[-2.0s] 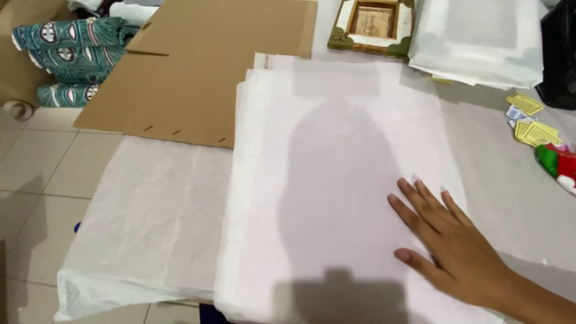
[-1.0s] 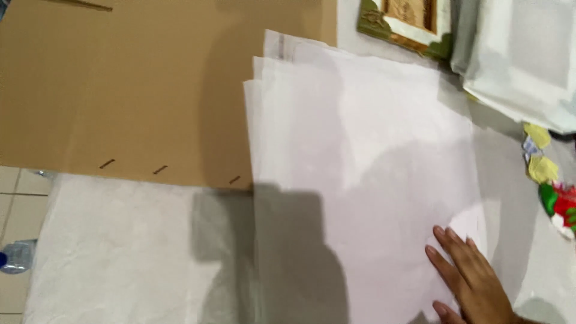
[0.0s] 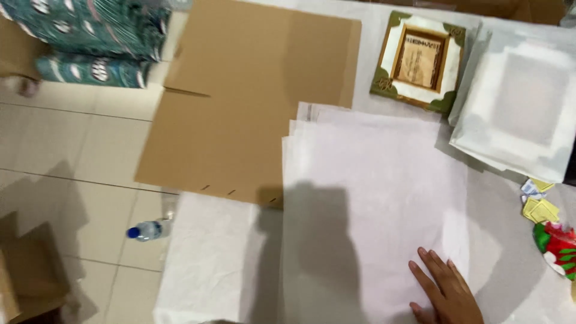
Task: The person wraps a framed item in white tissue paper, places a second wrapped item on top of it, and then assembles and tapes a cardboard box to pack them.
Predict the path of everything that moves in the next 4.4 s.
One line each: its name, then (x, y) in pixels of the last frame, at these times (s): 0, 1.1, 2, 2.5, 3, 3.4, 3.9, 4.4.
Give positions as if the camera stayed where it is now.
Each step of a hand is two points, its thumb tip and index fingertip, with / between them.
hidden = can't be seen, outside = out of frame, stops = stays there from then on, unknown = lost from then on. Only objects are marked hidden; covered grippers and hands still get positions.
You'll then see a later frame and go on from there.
brown cardboard box: (248, 95) (271, 76) (276, 178) (329, 186) (487, 226) hidden hidden outside
right hand: (410, 302)/(413, 264) outside/(436, 288) (426, 322)/(431, 279) (425, 317)/(428, 275) (465, 320)/(455, 281) unknown

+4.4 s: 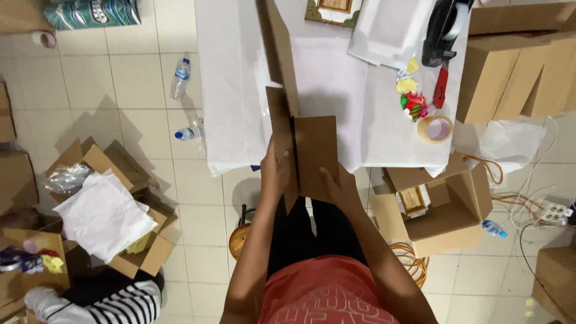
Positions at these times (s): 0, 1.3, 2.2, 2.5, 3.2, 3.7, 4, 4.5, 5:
brown cardboard box: (295, 126) (311, 113) (322, 117) (321, 119) (318, 112) (318, 112) (317, 114) stops
left hand: (286, 149)/(275, 126) (253, 142)/(216, 92) (237, 126)/(235, 101) (242, 137)/(242, 115) (257, 143)/(252, 110) (299, 142)/(289, 107) (282, 138)/(291, 110) (268, 142)/(277, 122) (267, 142)/(265, 137)
right hand: (321, 166)/(321, 167) (364, 166)/(365, 174) (387, 152)/(395, 148) (386, 144)/(394, 139) (367, 136)/(378, 127) (337, 126)/(370, 114) (348, 137)/(367, 112) (350, 136)/(360, 113) (359, 159)/(360, 146)

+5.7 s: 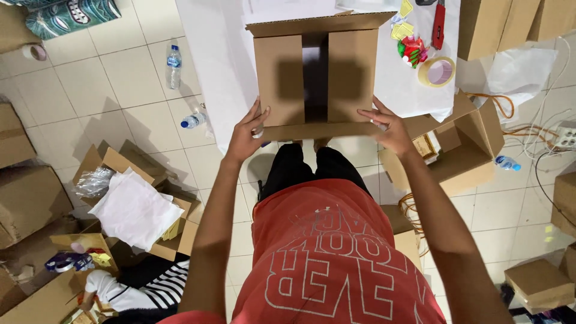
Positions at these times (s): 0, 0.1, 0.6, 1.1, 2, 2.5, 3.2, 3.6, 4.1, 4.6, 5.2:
brown cardboard box: (317, 76) (317, 74) (312, 65) stops
left hand: (266, 134)/(270, 107) (270, 128)/(271, 112) (274, 115)/(269, 111) (275, 108)/(262, 106) (272, 107)/(260, 107) (272, 107)/(260, 108) (298, 86)/(286, 63) (298, 87)/(286, 63) (297, 89)/(286, 65) (295, 86)/(286, 64) (294, 81)/(288, 65)
right hand: (372, 135)/(361, 111) (362, 126)/(361, 110) (356, 103)/(359, 98) (356, 95)/(370, 94) (332, 49)/(315, 16) (334, 92)/(318, 65) (331, 94)/(317, 65) (337, 69)/(335, 51) (333, 70)/(331, 67) (392, 78)/(390, 74) (362, 63)/(368, 62)

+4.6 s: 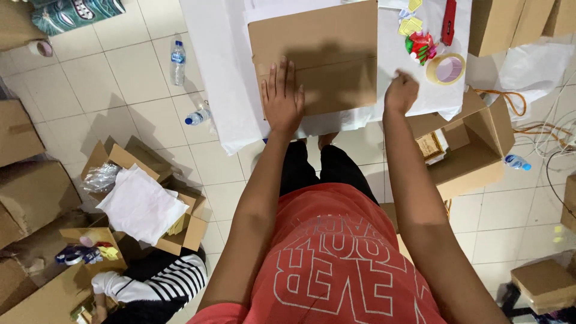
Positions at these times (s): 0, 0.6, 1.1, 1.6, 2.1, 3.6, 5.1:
roll of clear packing tape: (445, 69) (445, 69) (445, 69) (445, 69) (450, 75) (283, 69) (263, 72)
left hand: (301, 85)/(291, 63) (299, 80)/(293, 64) (301, 82)/(296, 59) (311, 89)/(306, 68) (308, 84)/(303, 63) (251, 76)/(256, 70) (230, 77)/(235, 81)
right hand: (401, 77)/(399, 72) (371, 62)/(377, 61) (405, 91)/(397, 89) (432, 88)/(453, 83) (438, 80)/(446, 75) (299, 72)/(296, 69) (252, 68)/(264, 75)

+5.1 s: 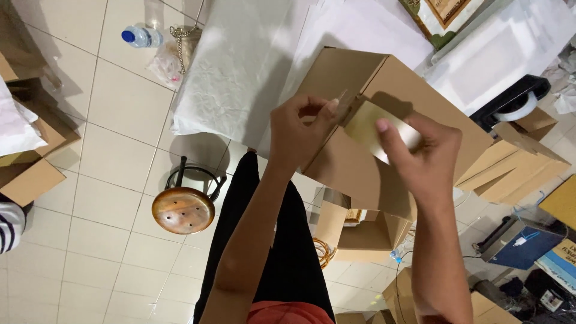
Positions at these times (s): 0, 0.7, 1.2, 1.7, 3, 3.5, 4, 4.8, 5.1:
brown cardboard box: (387, 135) (387, 135) (384, 133) (386, 132) (415, 151) (422, 157) (418, 160) (416, 164) (420, 166)
roll of clear packing tape: (383, 132) (381, 138) (377, 140) (375, 136) (399, 165) (407, 169) (419, 181) (445, 196) (442, 195)
left hand: (334, 101)/(326, 104) (326, 102)/(323, 113) (327, 111)/(318, 121) (323, 115)/(311, 116) (360, 154)/(369, 109) (387, 133)/(375, 102) (372, 131)/(365, 102) (377, 135)/(368, 105) (402, 172)/(397, 122)
right hand: (382, 123)/(394, 147) (373, 116)/(389, 141) (365, 116)/(392, 151) (365, 115)/(390, 149) (408, 151)/(424, 187) (418, 155)/(433, 189) (440, 169)/(443, 189) (456, 186)/(468, 193) (449, 183)/(461, 196)

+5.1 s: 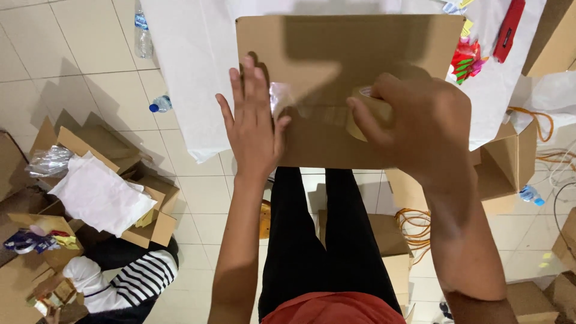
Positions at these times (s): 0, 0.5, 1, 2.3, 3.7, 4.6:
roll of clear packing tape: (376, 114) (405, 121) (453, 117) (497, 116) (486, 115) (476, 110)
left hand: (286, 117)/(252, 70) (317, 120)/(264, 65) (317, 122)/(261, 66) (322, 124)/(265, 69) (325, 125)/(267, 69) (372, 144)/(360, 101)
right hand: (358, 99)/(383, 107) (415, 117)/(436, 128) (441, 102)/(472, 123) (421, 88)/(476, 116) (476, 99)/(510, 122) (468, 94)/(499, 117)

